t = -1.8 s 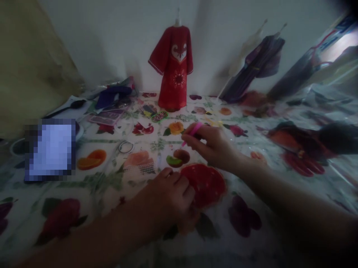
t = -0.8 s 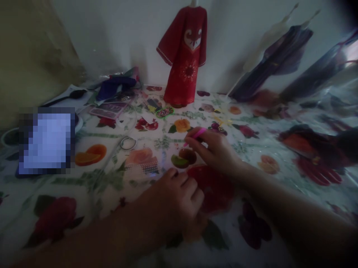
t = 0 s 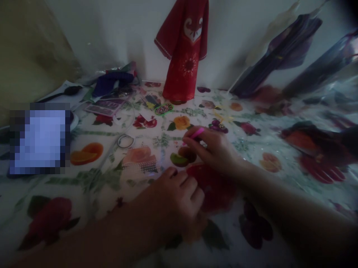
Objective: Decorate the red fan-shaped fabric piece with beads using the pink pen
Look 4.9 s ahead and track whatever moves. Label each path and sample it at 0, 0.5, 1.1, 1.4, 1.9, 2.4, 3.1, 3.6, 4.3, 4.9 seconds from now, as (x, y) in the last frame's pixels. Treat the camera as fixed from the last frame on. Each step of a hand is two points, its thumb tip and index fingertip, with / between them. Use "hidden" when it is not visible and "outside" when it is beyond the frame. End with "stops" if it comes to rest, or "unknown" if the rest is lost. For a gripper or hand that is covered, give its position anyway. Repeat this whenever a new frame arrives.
pink pen: (195, 136) (197, 134) (194, 135) (195, 135) (207, 127) (263, 168) (241, 180) (245, 181) (245, 180) (247, 175)
left hand: (201, 202)/(192, 202) (200, 200)/(192, 200) (207, 205)/(192, 201) (205, 206)/(193, 201) (200, 201)/(193, 199) (189, 197)/(195, 193) (203, 214)/(211, 204) (204, 211)/(210, 200) (207, 214)/(213, 201) (206, 214)/(210, 203)
right hand: (186, 139)/(190, 145) (188, 137)/(193, 144) (186, 139)/(190, 147) (186, 139)/(190, 145) (193, 132)/(197, 138) (239, 175)/(238, 176) (228, 186)/(229, 187) (231, 185)/(229, 187) (232, 184)/(228, 184) (234, 178)/(231, 180)

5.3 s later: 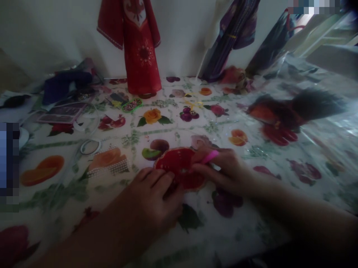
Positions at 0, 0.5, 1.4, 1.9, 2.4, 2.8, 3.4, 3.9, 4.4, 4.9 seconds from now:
pink pen: (205, 159) (250, 135) (160, 125) (156, 121) (156, 123) (154, 125) (160, 117) (164, 114) (177, 120) (167, 132)
left hand: (178, 202)/(185, 187) (178, 203)/(181, 188) (178, 202)/(177, 197) (177, 202)/(178, 195) (178, 202)/(177, 195) (177, 204)/(178, 195) (178, 203)/(178, 195) (178, 201)/(181, 189) (178, 201)/(180, 189) (177, 200)/(178, 194)
right hand: (193, 170)/(192, 170) (229, 140)/(216, 148) (150, 133)/(158, 140) (146, 127)/(158, 134) (146, 131)/(153, 135) (144, 133)/(151, 137) (147, 126)/(157, 130) (149, 121)/(157, 129) (172, 113)/(177, 122) (157, 138)/(155, 139)

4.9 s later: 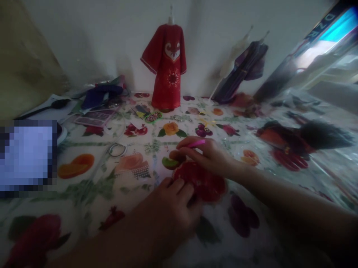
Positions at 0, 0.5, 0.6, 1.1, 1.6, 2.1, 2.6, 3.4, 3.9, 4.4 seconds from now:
pink pen: (191, 145) (191, 134) (196, 127) (187, 162) (189, 148) (193, 153) (190, 147) (190, 148) (188, 139) (185, 148)
right hand: (182, 150)/(178, 150) (179, 139)/(176, 140) (183, 131)/(181, 135) (183, 158)/(174, 159) (188, 148)/(177, 143) (186, 152)/(176, 146) (185, 146)/(175, 143) (185, 146)/(175, 144) (180, 144)/(174, 140) (179, 149)/(175, 148)

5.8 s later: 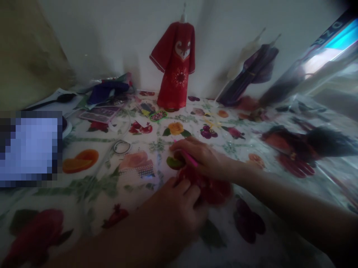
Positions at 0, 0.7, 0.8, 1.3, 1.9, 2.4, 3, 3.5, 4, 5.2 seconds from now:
pink pen: (187, 156) (191, 154) (192, 151) (194, 137) (183, 148) (181, 151) (194, 159) (182, 148) (188, 159) (186, 156)
right hand: (183, 155)/(172, 153) (186, 153)/(178, 154) (187, 151)/(179, 149) (187, 139)/(180, 135) (179, 153)/(172, 147) (179, 154)/(168, 150) (189, 165)/(181, 161) (178, 153)/(169, 146) (184, 165)/(176, 163) (183, 159)/(175, 157)

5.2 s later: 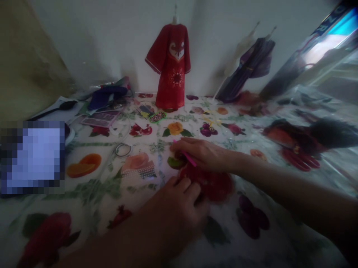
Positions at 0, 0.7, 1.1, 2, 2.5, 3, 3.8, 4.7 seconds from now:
pink pen: (186, 155) (183, 156) (194, 155) (190, 151) (191, 162) (196, 158) (198, 158) (240, 139)
right hand: (183, 159)/(176, 157) (181, 162)/(173, 160) (190, 158)/(179, 152) (187, 156)/(175, 150) (186, 165)/(177, 161) (193, 159)/(181, 155) (196, 160)/(183, 155) (215, 148)/(215, 142)

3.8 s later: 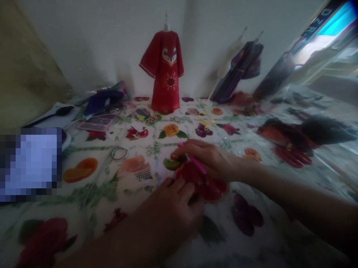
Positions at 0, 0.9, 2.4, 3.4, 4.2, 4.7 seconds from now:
pink pen: (192, 159) (230, 139) (207, 137) (228, 166) (230, 168) (231, 166)
left hand: (199, 212)/(201, 204) (196, 210)/(201, 200) (201, 218)/(205, 212) (203, 223)/(205, 214) (207, 223)/(206, 214) (204, 224)/(204, 218)
right hand: (190, 161)/(177, 157) (208, 149)/(207, 143) (196, 146)/(198, 141) (221, 165)/(210, 161) (224, 168)/(212, 164) (226, 168)/(211, 162)

